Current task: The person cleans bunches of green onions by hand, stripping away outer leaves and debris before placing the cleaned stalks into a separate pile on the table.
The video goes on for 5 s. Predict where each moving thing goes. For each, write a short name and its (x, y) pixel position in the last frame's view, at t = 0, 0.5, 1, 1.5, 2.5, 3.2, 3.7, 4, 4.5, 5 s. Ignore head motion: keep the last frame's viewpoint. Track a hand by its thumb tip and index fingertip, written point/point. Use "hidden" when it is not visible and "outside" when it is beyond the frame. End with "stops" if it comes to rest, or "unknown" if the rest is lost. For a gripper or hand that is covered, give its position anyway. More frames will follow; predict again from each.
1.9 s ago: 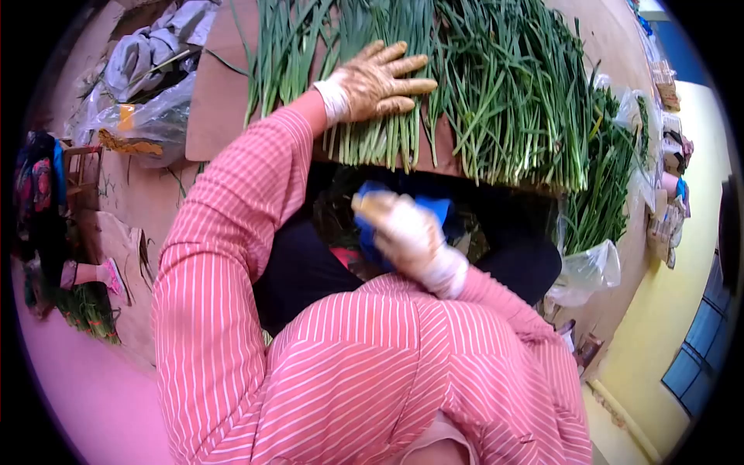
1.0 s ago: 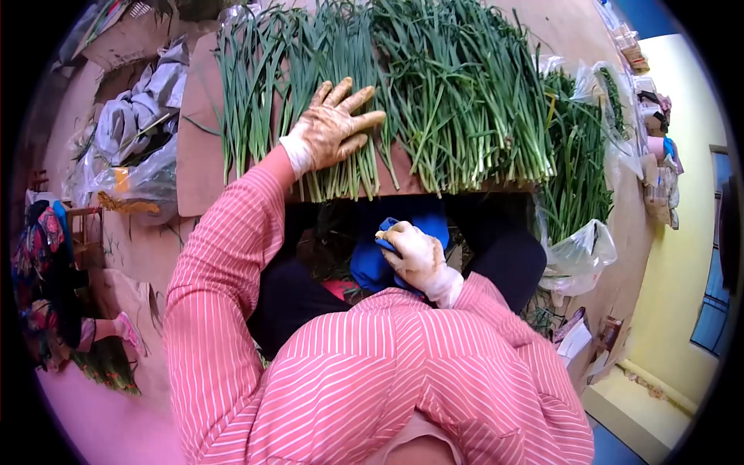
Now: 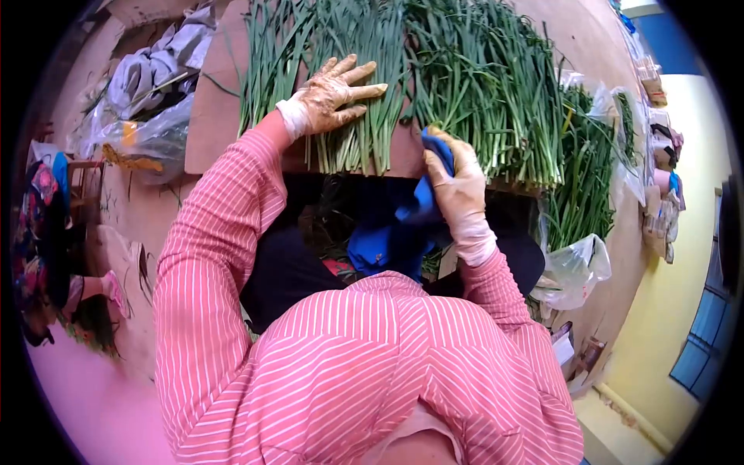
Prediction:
blue cloth: (409, 212) (376, 237) (398, 252) stops
thick bunch of green onions: (358, 81) (358, 81) (355, 92) (360, 76) (360, 61) (387, 74) (423, 17) (382, 24) (323, 17) (276, 56)
left hand: (359, 106)/(383, 87) (365, 107)/(386, 83) (310, 116)/(301, 109) (331, 125)/(303, 106) (347, 114)/(360, 119) (389, 140)/(394, 142) (405, 168)/(399, 97) (383, 122)/(387, 67) (368, 98)/(334, 28) (283, 64)/(326, 40)
right hand: (427, 155)/(435, 132) (382, 261)/(369, 239) (399, 146)/(401, 140) (379, 133)/(389, 132) (339, 151)/(355, 136) (396, 108)/(379, 121) (407, 28)/(395, 16) (356, 72)/(357, 36) (297, 28)/(298, 15) (275, 82)/outside

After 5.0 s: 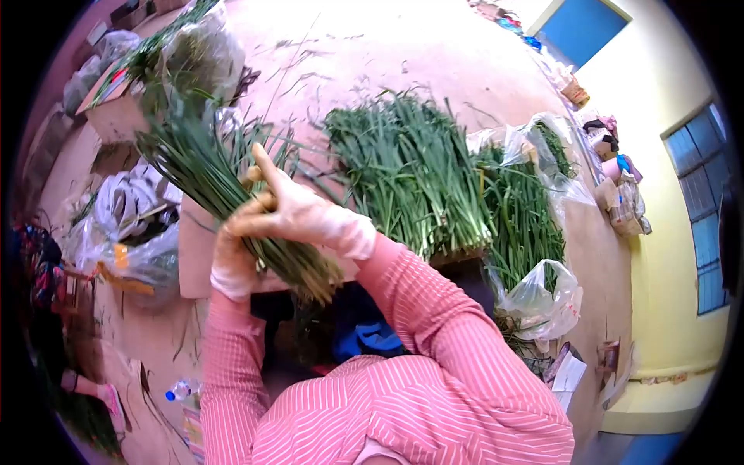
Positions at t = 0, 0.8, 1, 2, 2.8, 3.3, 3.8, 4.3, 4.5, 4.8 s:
thick bunch of green onions: (238, 203) (208, 216) (209, 220) (212, 218) (205, 212) (197, 211) (208, 214) (219, 214) stops
left hand: (245, 216)/(268, 190) (211, 198)/(218, 191) (208, 199)/(214, 192) (203, 197)/(205, 189) (206, 199)/(205, 185) (186, 201)/(187, 186) (190, 195)/(196, 184) (204, 192)/(211, 177) (200, 197)/(209, 178) (200, 197)/(212, 169)
right hand: (243, 228)/(262, 154) (288, 254)/(309, 252) (313, 241)/(307, 256) (316, 264)/(304, 260) (294, 233)/(289, 234) (315, 258)/(314, 266) (292, 231)/(289, 224) (309, 249)/(305, 235) (349, 231)/(347, 245) (296, 259)/(297, 252)

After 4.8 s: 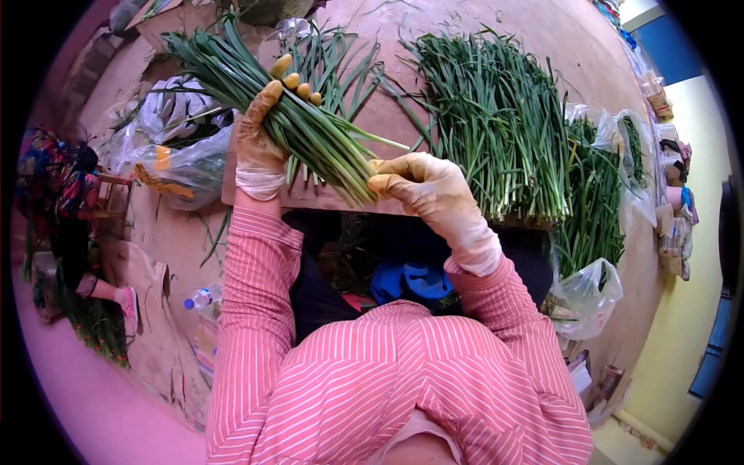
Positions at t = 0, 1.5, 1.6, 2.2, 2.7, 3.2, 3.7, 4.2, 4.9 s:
thick bunch of green onions: (282, 114) (325, 95) (320, 83) (307, 88) (304, 104) (333, 109) (386, 126) (348, 130) (404, 164)
left hand: (268, 89)/(288, 61) (345, 113)/(360, 81) (345, 112)/(365, 78) (315, 101)/(347, 69) (299, 87)/(317, 68) (332, 89)/(349, 82) (364, 129)/(363, 138) (395, 181)/(397, 168) (377, 166)/(353, 152)
right hand: (378, 180)/(376, 171) (359, 117)/(360, 97) (358, 120)/(362, 94) (352, 120)/(372, 82) (420, 98)/(394, 90) (364, 223)/(371, 158) (390, 213)/(376, 210) (410, 227)/(417, 189) (405, 257)/(398, 254)

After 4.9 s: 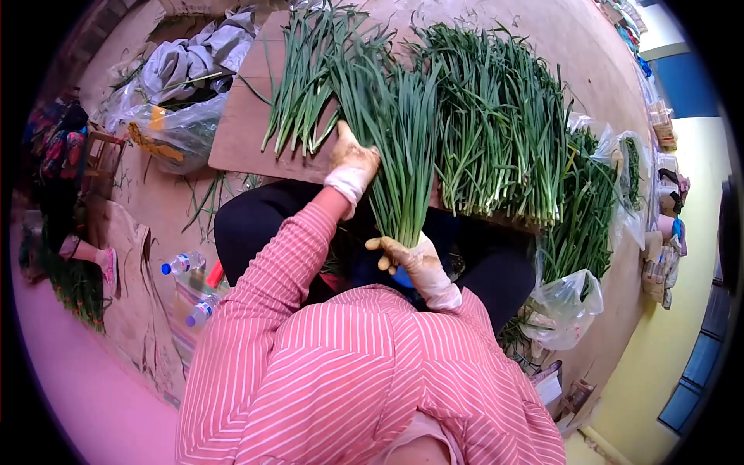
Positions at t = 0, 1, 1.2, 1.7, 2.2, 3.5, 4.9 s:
thick bunch of green onions: (399, 145) (458, 108) (401, 101) (387, 129) (383, 121) (386, 133) (386, 128)
left hand: (371, 144)/(349, 128) (302, 258)/(325, 191) (374, 192)/(369, 178) (363, 162)/(401, 173) (370, 163)/(412, 174) (381, 165)/(408, 167) (388, 162)/(415, 170)
right hand: (389, 239)/(382, 235) (432, 200)/(416, 179) (394, 183)/(372, 179) (405, 183)/(375, 201) (387, 193)/(410, 193) (437, 220)/(436, 232) (428, 245)/(434, 238)

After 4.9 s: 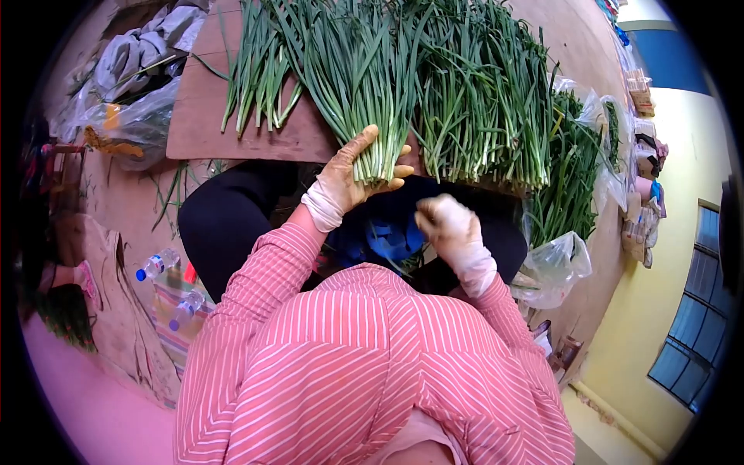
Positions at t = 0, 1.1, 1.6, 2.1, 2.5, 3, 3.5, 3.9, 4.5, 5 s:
thick bunch of green onions: (363, 93) (373, 118) (242, 125) (119, 95) (159, 43) (384, 7) (149, 43) (240, 38) (286, 37) (292, 37)
small loose bunch of green onions: (260, 70) (260, 70) (260, 70) (260, 70) (260, 70) (260, 70) (260, 70) (260, 70) (308, 26) hidden
left hand: (367, 130)/(396, 137) (394, 228)/(404, 235) (320, 127)/(324, 102) (146, 92)/(155, 76) (201, 37)/(201, 28) (351, 76)/(342, 43) (167, 49)/(171, 51) (253, 48)/(233, 62) (294, 38)/(251, 30) (263, 33)/(223, 21)
right hand: (415, 217)/(421, 209) (377, 180)/(350, 166) (346, 151)/(337, 98) (387, 161)/(389, 152) (309, 105)/(326, 50) (319, 48)/(343, 9) (334, 48)/(367, 16) (313, 83)/(332, 65) (297, 76)/(318, 46) (342, 127)/(361, 87)

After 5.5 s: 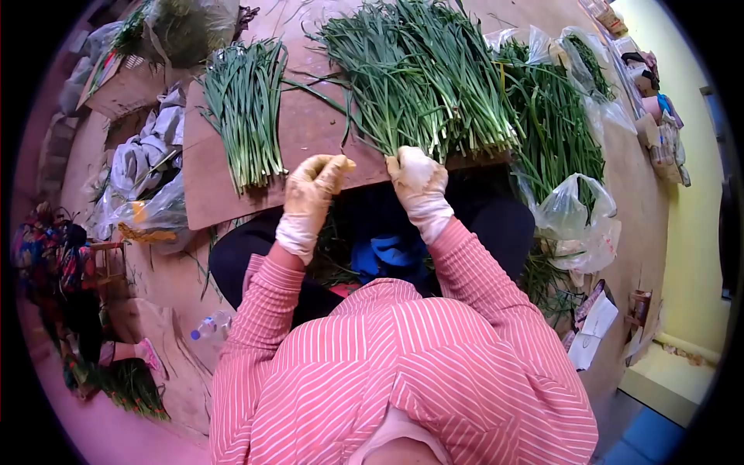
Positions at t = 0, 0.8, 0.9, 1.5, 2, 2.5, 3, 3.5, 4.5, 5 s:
single green onion stalk: (384, 122) (357, 150) (356, 157) (333, 192) (241, 170) (260, 118) hidden hidden hidden hidden
single green onion stalk: hidden hidden hidden hidden hidden hidden (364, 140) (327, 176) (334, 180) (332, 182)
left hand: (344, 161)/(348, 162) (368, 172)/(357, 170) (370, 187)/(371, 190) (344, 207)/(355, 212) (238, 140)/(250, 146) (263, 105)/(242, 94) (355, 158)/(353, 167) (340, 174)/(353, 175) (355, 180)/(373, 187) (350, 181)/(368, 185)
right hand: (387, 158)/(399, 163) (361, 216)/(371, 215) (359, 219)/(359, 227) (363, 235)/(364, 237) (359, 247)/(367, 252) (374, 221)/(378, 220) (381, 189)/(396, 199) (373, 230)/(373, 237) (367, 217)/(370, 227) (371, 228)/(375, 239)

